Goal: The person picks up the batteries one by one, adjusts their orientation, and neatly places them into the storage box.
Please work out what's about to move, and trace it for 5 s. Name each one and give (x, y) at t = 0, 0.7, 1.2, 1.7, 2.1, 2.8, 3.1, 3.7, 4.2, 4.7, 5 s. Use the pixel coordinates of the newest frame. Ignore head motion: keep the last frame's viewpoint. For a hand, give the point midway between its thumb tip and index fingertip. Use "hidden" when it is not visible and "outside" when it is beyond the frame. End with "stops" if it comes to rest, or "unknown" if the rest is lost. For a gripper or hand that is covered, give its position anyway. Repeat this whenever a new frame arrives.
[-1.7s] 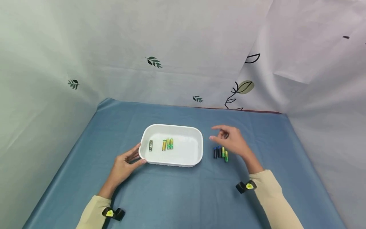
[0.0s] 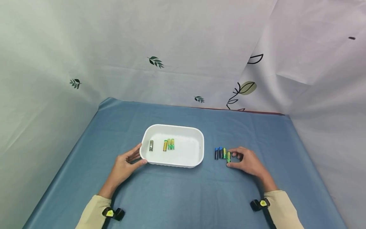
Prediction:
green and yellow battery: (229, 157) (223, 145) (209, 135) (183, 132) (168, 134) (159, 137) (160, 139) (161, 142) stops
right hand: (226, 160) (220, 147) (206, 139) (179, 134) (162, 136) (154, 139) (155, 140) (156, 144) (157, 145) (163, 134) (183, 128)

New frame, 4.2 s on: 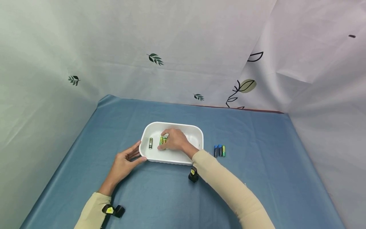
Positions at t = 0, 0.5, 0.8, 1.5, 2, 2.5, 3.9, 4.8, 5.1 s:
green and yellow battery: (224, 151) (224, 151) (224, 151) (224, 151) (224, 151) (224, 151) (226, 147) (200, 128) (187, 126)
right hand: (156, 143) (163, 132) (183, 126) (226, 141) (224, 150) (222, 152) (224, 149) (197, 131) (183, 128)

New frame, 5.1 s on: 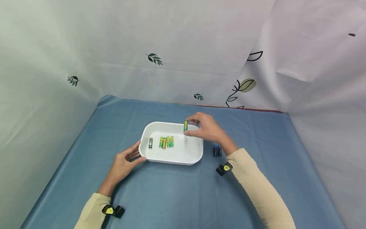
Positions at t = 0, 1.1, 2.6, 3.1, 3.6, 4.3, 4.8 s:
green and yellow battery: (186, 126) (157, 136) (158, 142) stops
right hand: (182, 128) (153, 137) (154, 140) (179, 129) (216, 137) (218, 150) (218, 151)

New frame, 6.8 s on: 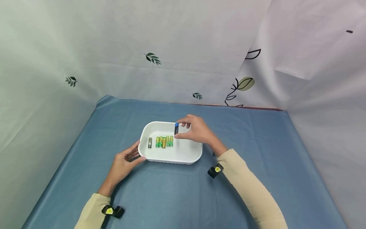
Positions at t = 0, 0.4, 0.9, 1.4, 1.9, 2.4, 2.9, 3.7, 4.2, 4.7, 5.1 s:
black and blue battery: (176, 128) (164, 131) (157, 134) (153, 137) (152, 139) (154, 141) stops
right hand: (172, 131) (160, 134) (152, 136) (148, 139) (147, 141) (148, 143) (151, 136) (195, 127) (213, 140) (215, 150) (213, 151)

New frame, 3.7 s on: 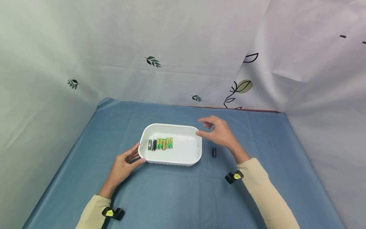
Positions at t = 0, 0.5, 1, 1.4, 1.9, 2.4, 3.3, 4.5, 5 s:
black and blue battery: (214, 152) (214, 152) (214, 152) (214, 151) (214, 151) (217, 147) (196, 135) (178, 136) (175, 137)
right hand: (194, 128) (212, 141) (215, 151) (212, 152) (212, 153) (214, 149) (192, 137) (174, 139) (171, 140)

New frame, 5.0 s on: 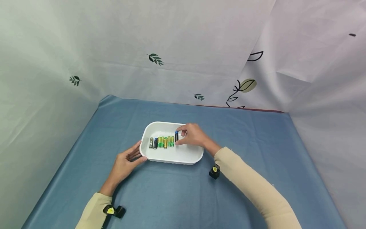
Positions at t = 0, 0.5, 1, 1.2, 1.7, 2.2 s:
black and blue battery: (177, 136) (176, 138) (176, 140) (176, 140) (184, 142) (184, 142)
right hand: (172, 138) (172, 141) (172, 143) (172, 143) (178, 131) (213, 132)

